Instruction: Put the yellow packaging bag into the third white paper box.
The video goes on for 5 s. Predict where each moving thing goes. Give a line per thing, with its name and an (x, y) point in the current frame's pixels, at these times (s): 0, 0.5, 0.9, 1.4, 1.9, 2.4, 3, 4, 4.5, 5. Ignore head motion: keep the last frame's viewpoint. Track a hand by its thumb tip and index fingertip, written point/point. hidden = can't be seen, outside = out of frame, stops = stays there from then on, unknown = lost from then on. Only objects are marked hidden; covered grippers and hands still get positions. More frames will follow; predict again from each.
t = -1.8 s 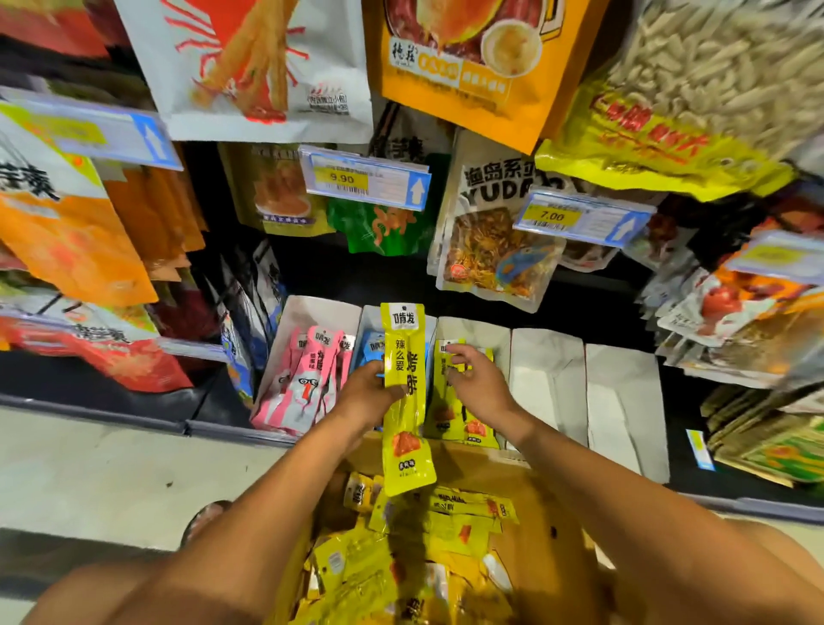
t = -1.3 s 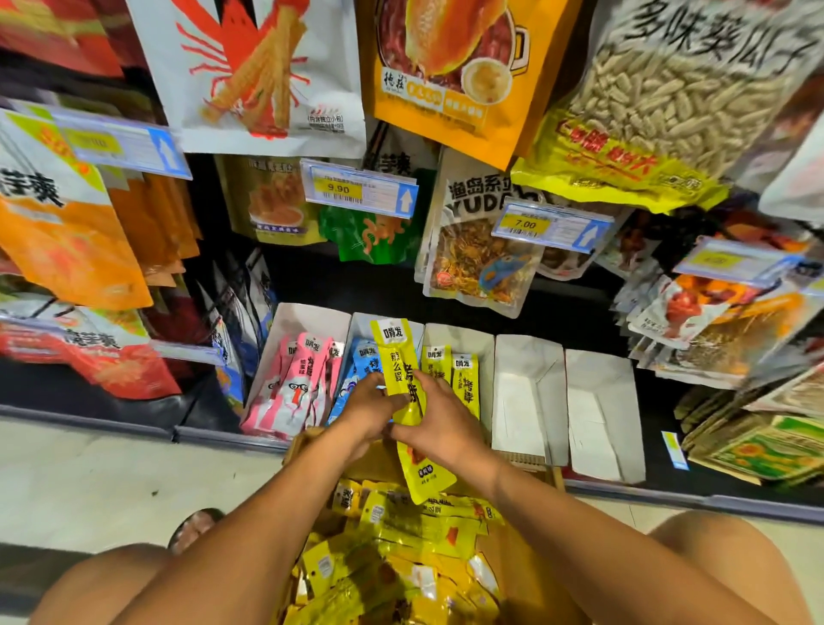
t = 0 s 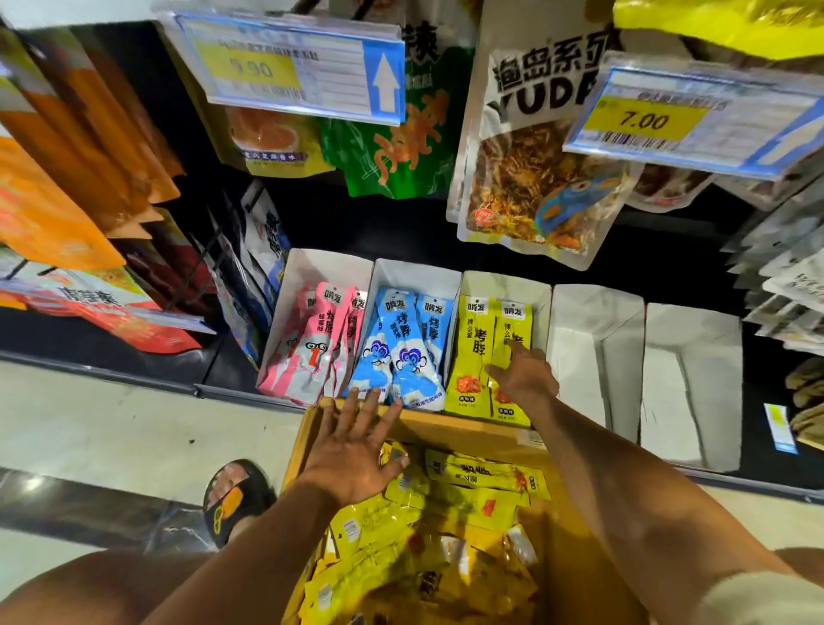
lime-yellow snack packet: (461, 501) (461, 501) (461, 501) (461, 501) (458, 506) (460, 513) (453, 498) (373, 413) (367, 401) (371, 403)
lime-yellow snack packet: (487, 474) (487, 474) (487, 474) (487, 474) (487, 474) (487, 474) hidden (464, 494) (484, 477) (473, 484)
left hand: (406, 453)/(397, 398) (399, 451)/(395, 398) (379, 458)/(374, 402) (379, 465)/(377, 403) (379, 469)/(376, 402) (380, 473)/(375, 404) (389, 424)/(377, 402) (390, 403)/(391, 399) (382, 396)/(373, 395) (390, 396)/(384, 402)
right hand: (486, 366)/(511, 343) (487, 381)/(504, 352) (439, 468)/(439, 444) (448, 501)/(434, 473) (435, 494)/(419, 480) (441, 508)/(423, 490) (447, 456)/(457, 465) (453, 488)/(446, 495) (436, 516)/(438, 485) (475, 471)/(464, 464)

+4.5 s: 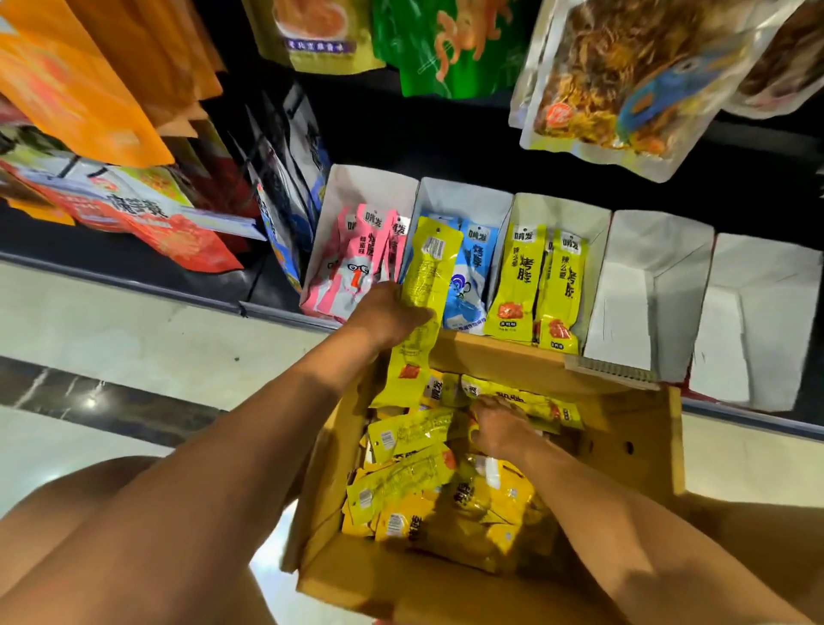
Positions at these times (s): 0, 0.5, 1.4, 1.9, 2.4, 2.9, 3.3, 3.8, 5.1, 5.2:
lime-yellow snack packet: (418, 313) (426, 313) (526, 293) (496, 293) (470, 302) (476, 290) (469, 313) (462, 293) (492, 304) (500, 308)
lime-yellow snack packet: (521, 403) (516, 406) (564, 295) (544, 291) (608, 300) (553, 302) (571, 298) (548, 278) (518, 276) (518, 276)
left hand: (431, 312)/(421, 312) (442, 308)/(437, 313) (561, 285)/(538, 268) (522, 289)/(518, 268) (484, 250)/(493, 259) (470, 224)/(500, 264) (487, 266)/(471, 270) (469, 265)/(472, 258) (492, 280)/(494, 269) (500, 282)/(497, 265)
right hand: (473, 435)/(474, 409) (521, 390)/(509, 384) (616, 222)/(630, 198) (523, 274)/(522, 259) (593, 227)/(544, 256) (562, 274)/(538, 258) (582, 280)/(576, 269) (566, 275)/(572, 263) (487, 307)/(508, 255) (475, 332)/(508, 260)

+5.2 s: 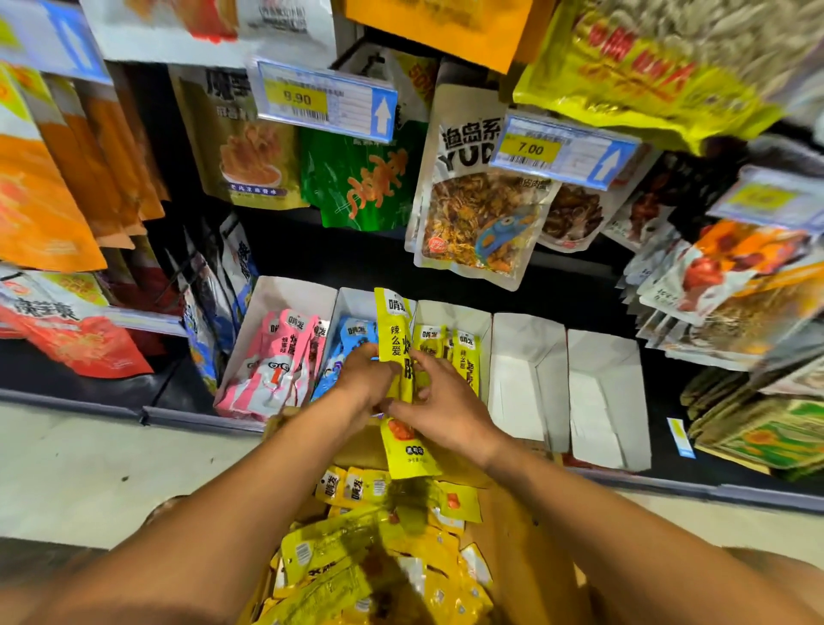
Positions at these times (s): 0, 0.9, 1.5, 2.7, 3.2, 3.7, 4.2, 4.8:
lime-yellow snack packet: (402, 384) (462, 380) (459, 381) (462, 372) stops
lime-yellow snack packet: (335, 586) (335, 586) (335, 586) (335, 586) (316, 606) (355, 596) (357, 548) (243, 567)
left hand: (403, 365)/(400, 352) (392, 440)/(378, 399) (391, 441)/(378, 401) outside/(263, 575) outside/(257, 575) outside/(257, 569) (256, 610)/(271, 562) (248, 550)/(255, 551)
right hand: (381, 405)/(407, 347) (445, 373)/(474, 354) (450, 384)/(471, 367) (384, 613)/(384, 548) (352, 604)/(327, 570) (389, 591)/(364, 561) (380, 567)/(373, 558) (312, 564)/(299, 573)

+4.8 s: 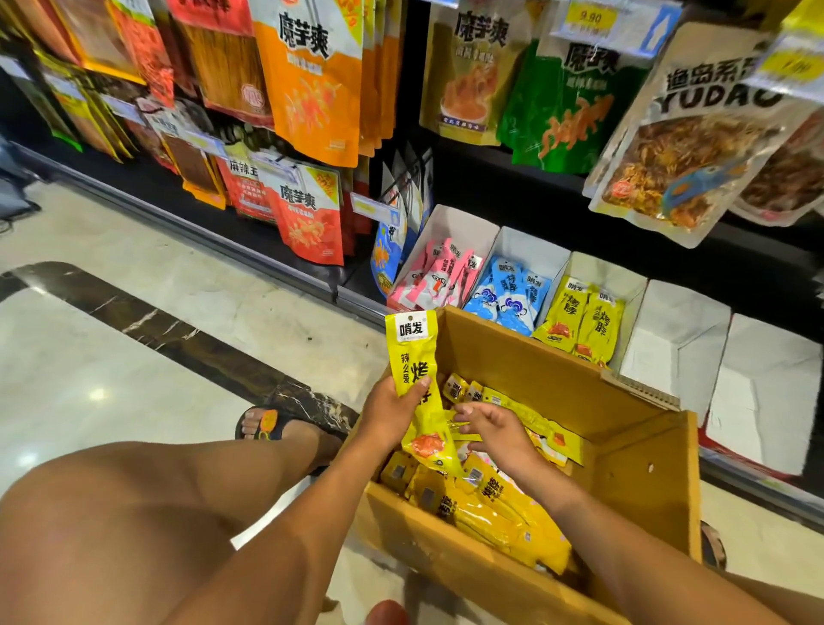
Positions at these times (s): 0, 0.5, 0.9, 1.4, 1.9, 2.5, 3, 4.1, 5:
lime-yellow snack packet: (421, 390) (398, 381) (400, 385) (399, 385) (417, 381) (535, 314) (550, 301) (532, 293) (566, 301)
lime-yellow snack packet: (466, 427) (466, 427) (456, 426) (461, 428) (503, 393) (606, 327) (596, 294) (571, 316) (576, 309)
left hand: (428, 379)/(428, 385) (397, 356)/(395, 362) (398, 361)/(391, 369) (399, 360)/(390, 367) (423, 353)/(413, 358) (584, 305)/(549, 281) (586, 291)/(582, 278) (547, 274)/(551, 260) (572, 294)/(560, 283)
right hand: (465, 410)/(454, 413) (472, 432)/(470, 433) (465, 449)/(451, 408) (473, 432)/(461, 422) (505, 382)/(511, 397) (623, 289)/(615, 281) (614, 296)/(613, 295) (581, 313)/(587, 317) (557, 317)/(584, 278)

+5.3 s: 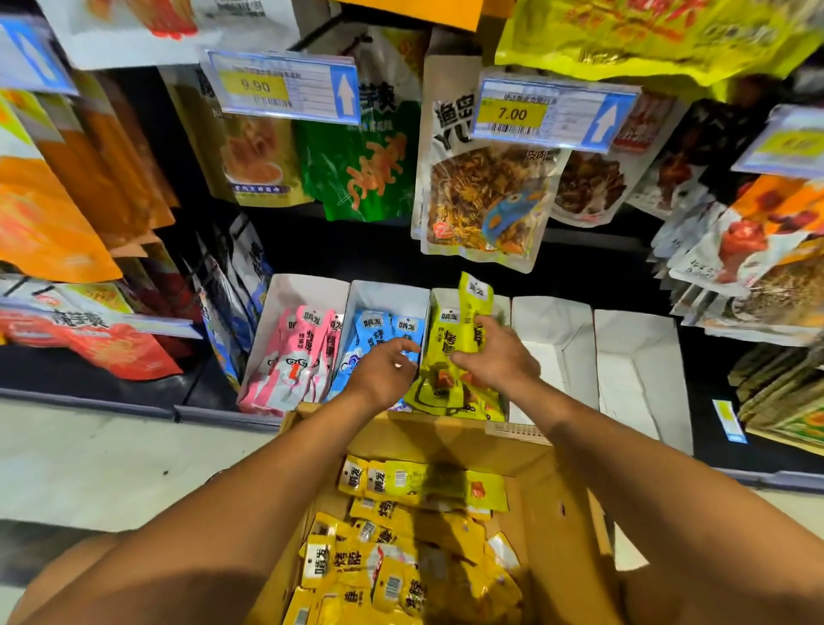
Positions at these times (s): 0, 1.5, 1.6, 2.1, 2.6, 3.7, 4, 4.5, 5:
lime-yellow snack packet: (478, 341) (486, 361) stops
lime-yellow snack packet: (447, 485) (447, 485) (447, 485) (447, 485) (447, 484) (428, 464) (435, 445) (448, 405) (478, 349)
left hand: (410, 360)/(420, 350) (411, 403)/(414, 375) (403, 411)/(406, 379) (310, 514)/(307, 462) (312, 520)/(305, 465) (370, 462)/(354, 433) (428, 448)/(429, 439) (445, 389)/(444, 384) (391, 462)/(399, 406)
right hand: (447, 353)/(474, 317) (477, 392)/(482, 369) (479, 399)/(484, 376) (463, 500)/(452, 473) (422, 505)/(412, 474) (427, 422)/(440, 422) (448, 382)/(439, 368) (429, 434)/(452, 367) (463, 362)/(481, 339)

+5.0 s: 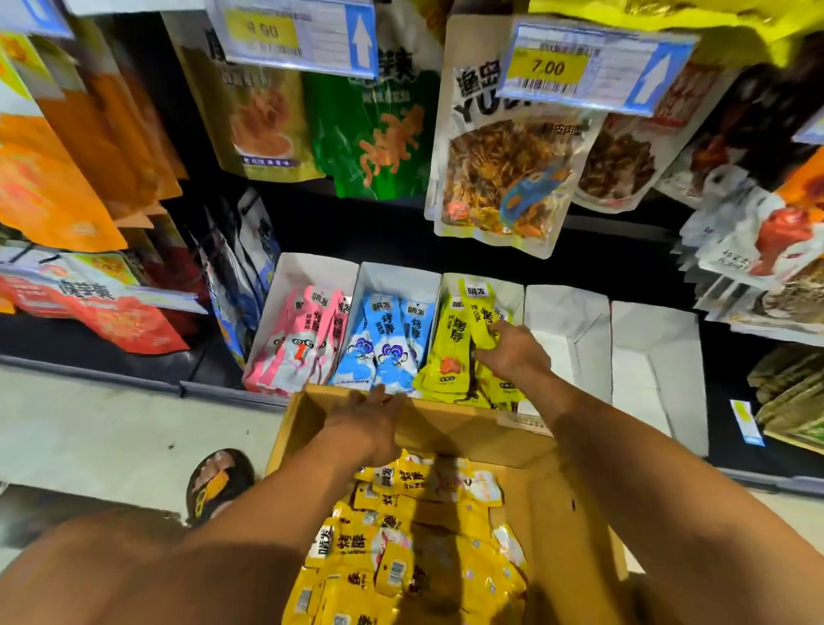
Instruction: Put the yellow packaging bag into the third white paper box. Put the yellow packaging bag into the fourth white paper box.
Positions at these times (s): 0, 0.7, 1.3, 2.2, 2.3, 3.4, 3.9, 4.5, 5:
lime-yellow snack packet: (489, 338) (478, 348) stops
golden-yellow snack packet: outside outside outside outside outside (392, 558) (334, 570) (340, 558) (343, 557)
golden-yellow snack packet: (431, 580) (431, 580) (431, 580) (431, 580) (431, 580) (431, 580) (431, 580) (435, 591) (440, 543)
left hand: (396, 447)/(405, 392) (394, 457)/(402, 402) (376, 544)/(373, 478) outside/(350, 590) outside/(350, 588) (345, 578)/(332, 567) (350, 583)/(354, 574) (350, 576)/(355, 563) (358, 569)/(361, 557)
right hand: (473, 349)/(493, 327) (481, 372)/(497, 358) (475, 489)/(482, 454) outside/(440, 593) outside/(437, 598) (439, 581)/(430, 594) (414, 595)/(406, 587) (465, 610)/(462, 587) (462, 559)/(466, 571)

